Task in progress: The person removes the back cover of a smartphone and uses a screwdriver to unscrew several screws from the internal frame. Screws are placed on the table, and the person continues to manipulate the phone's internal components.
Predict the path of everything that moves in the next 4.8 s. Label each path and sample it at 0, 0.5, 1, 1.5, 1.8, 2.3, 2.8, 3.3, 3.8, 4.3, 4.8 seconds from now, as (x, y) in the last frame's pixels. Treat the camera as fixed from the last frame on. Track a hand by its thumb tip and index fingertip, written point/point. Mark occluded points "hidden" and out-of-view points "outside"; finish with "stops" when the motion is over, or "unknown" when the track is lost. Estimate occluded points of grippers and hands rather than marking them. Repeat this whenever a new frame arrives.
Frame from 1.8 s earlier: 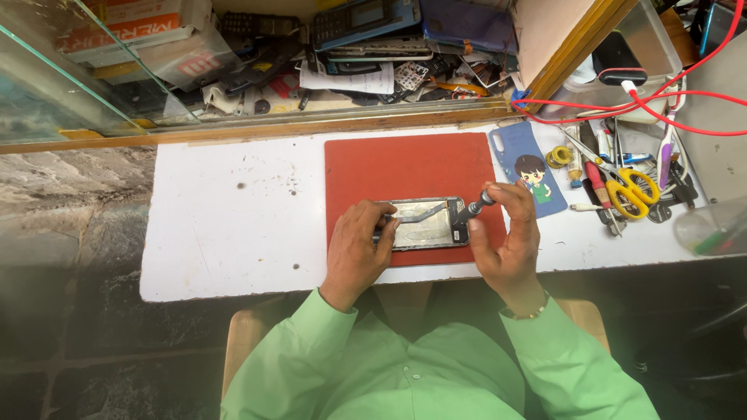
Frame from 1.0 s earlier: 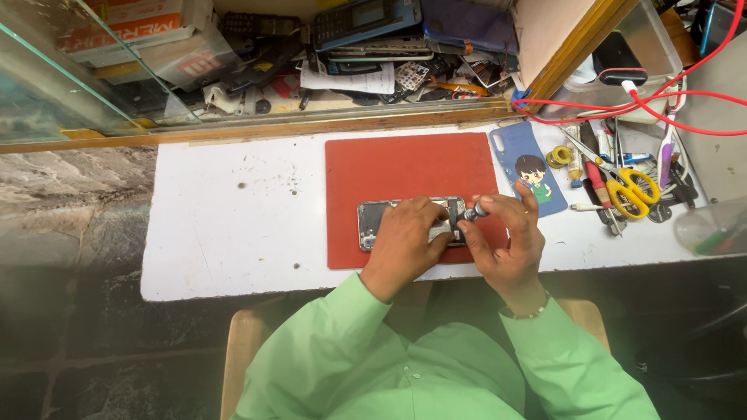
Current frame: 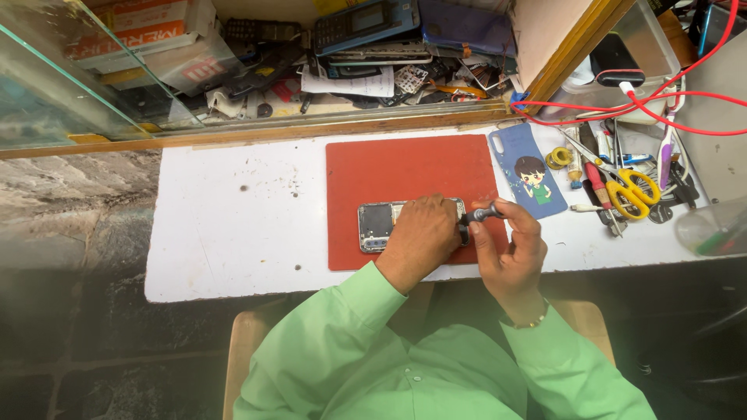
silver precision screwdriver: (480, 215) (514, 214) (493, 214) (499, 216) (511, 213) (504, 215) (495, 199) (492, 197) (485, 193) (478, 191) (474, 187)
left hand: (455, 228)/(444, 224) (448, 224)/(443, 219) (370, 213)/(363, 214) (356, 214)/(347, 214) (427, 238)/(417, 220) (440, 234)/(436, 230) (299, 194)/(293, 195) (298, 192)/(292, 190) stops
right hand: (476, 225)/(501, 202) (507, 223)/(552, 203) (487, 227)/(523, 202) (493, 227)/(536, 205) (504, 223)/(557, 203) (498, 225)/(551, 199) (488, 211)/(526, 187) (485, 209)/(521, 183) (477, 205)/(505, 178) (465, 203)/(493, 174) (459, 200)/(483, 171)

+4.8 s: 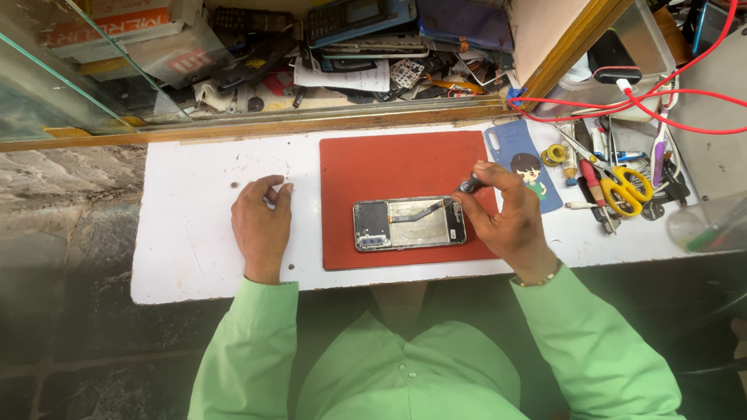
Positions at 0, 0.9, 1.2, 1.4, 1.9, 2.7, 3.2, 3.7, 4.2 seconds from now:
left hand: (289, 188)/(282, 184) (289, 188)/(282, 184) (288, 188)/(282, 184) (288, 189)/(282, 185) (289, 189)/(282, 185) (289, 189)/(283, 185) (289, 188)/(283, 185) (288, 184)/(284, 180) (431, 219)/(429, 202)
right hand: (454, 197)/(480, 168) (452, 198)/(473, 165) (450, 201)/(479, 166) (455, 202)/(474, 167) (457, 205)/(470, 172) (465, 195)/(474, 172) (469, 201)/(476, 175) (459, 199)/(480, 171) (462, 197)/(484, 167)

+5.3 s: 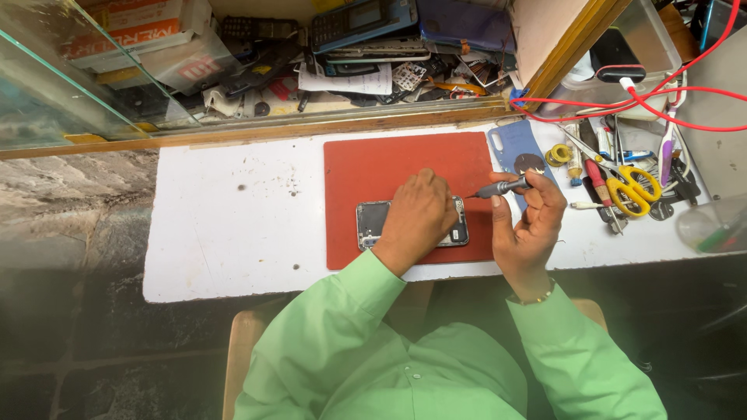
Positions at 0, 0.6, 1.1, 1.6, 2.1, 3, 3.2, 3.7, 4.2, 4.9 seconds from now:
silver precision screwdriver: (497, 188) (489, 183) (489, 179) (487, 183) (487, 180) (474, 176) (476, 177) (475, 174) (486, 175) (477, 176)
left hand: (446, 200)/(439, 199) (270, 193)/(262, 194) (265, 197)/(259, 198) (265, 194)/(261, 196) (264, 188)/(259, 192) (264, 188)/(260, 192) (259, 188)/(258, 191) (279, 184)/(306, 172) (252, 173)/(271, 156) (264, 179)/(274, 161)
right hand: (494, 198)/(528, 174) (480, 194)/(508, 167) (476, 188)/(505, 159) (479, 194)/(503, 165) (477, 191)/(503, 161) (465, 193)/(483, 152) (464, 195)/(487, 156) (453, 196)/(486, 149) (477, 183)/(499, 154) (468, 190)/(492, 160)

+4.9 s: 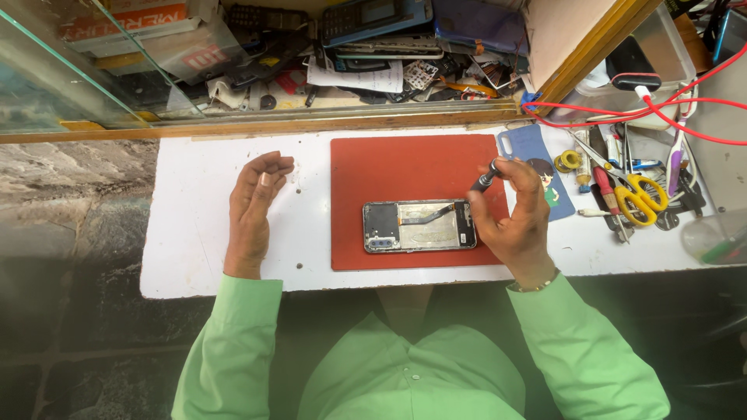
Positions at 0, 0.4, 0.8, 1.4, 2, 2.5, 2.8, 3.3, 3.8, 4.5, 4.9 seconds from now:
silver precision screwdriver: (484, 180) (482, 181) (487, 177) (483, 180) (484, 182) (501, 183) (503, 198) (532, 192) (540, 200) (537, 203) (536, 204)
left hand: (267, 174)/(278, 156) (276, 177)/(279, 156) (285, 184)/(283, 159) (288, 187)/(287, 161) (295, 188)/(297, 171) (397, 215)/(391, 196) (450, 222)/(443, 207) (457, 206)/(454, 204) (456, 201)/(453, 199) (454, 196)/(447, 184) (316, 173)/(310, 169)
right hand: (475, 193)/(501, 164) (477, 197)/(498, 165) (478, 190)/(500, 158) (477, 198)/(497, 167) (477, 195)/(499, 163) (489, 198)/(523, 167) (488, 214)/(539, 179) (518, 201)/(571, 184) (525, 207)/(580, 193) (520, 212)/(571, 199) (520, 213)/(571, 201)

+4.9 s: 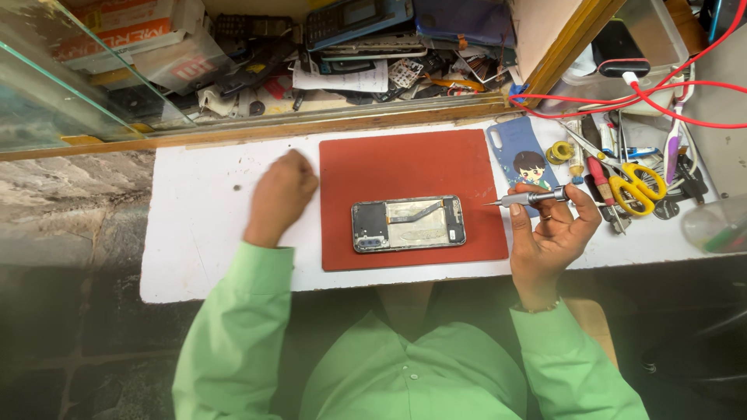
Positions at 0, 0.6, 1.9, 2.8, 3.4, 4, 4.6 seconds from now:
silver precision screwdriver: (530, 197) (532, 199) (497, 229) (423, 223) (422, 224) (402, 220) (404, 216)
left hand: (312, 175)/(305, 171) (263, 180)/(262, 181) (284, 197)/(281, 190) (377, 260)/(364, 205) stops
right hand: (515, 207)/(565, 193) (516, 208)/(567, 194) (512, 216)/(526, 201) (431, 225)/(450, 212) (427, 226)/(445, 213) (395, 236)/(411, 202) (391, 239)/(411, 198)

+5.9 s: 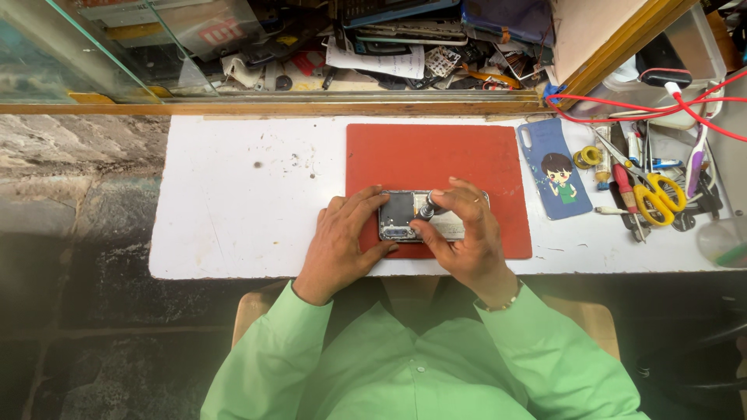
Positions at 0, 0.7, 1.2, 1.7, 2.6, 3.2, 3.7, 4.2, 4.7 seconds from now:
silver precision screwdriver: (426, 210) (427, 216) (427, 210) (425, 213) (428, 211) (443, 215) (459, 204) (450, 190) (439, 189)
left hand: (393, 249)/(384, 197) (392, 250)/(384, 198) (391, 250)/(384, 198) (392, 249)/(384, 197) (391, 250)/(384, 198) (392, 245)/(385, 199) (413, 230)/(410, 226) (285, 167)/(283, 164) (288, 167)/(284, 157)
right hand: (415, 226)/(436, 195) (429, 230)/(441, 203) (421, 227)/(434, 201) (432, 225)/(430, 203) (417, 228)/(438, 200) (444, 229)/(470, 199) (455, 221)/(499, 185) (444, 205)/(481, 175) (431, 202)/(457, 173)

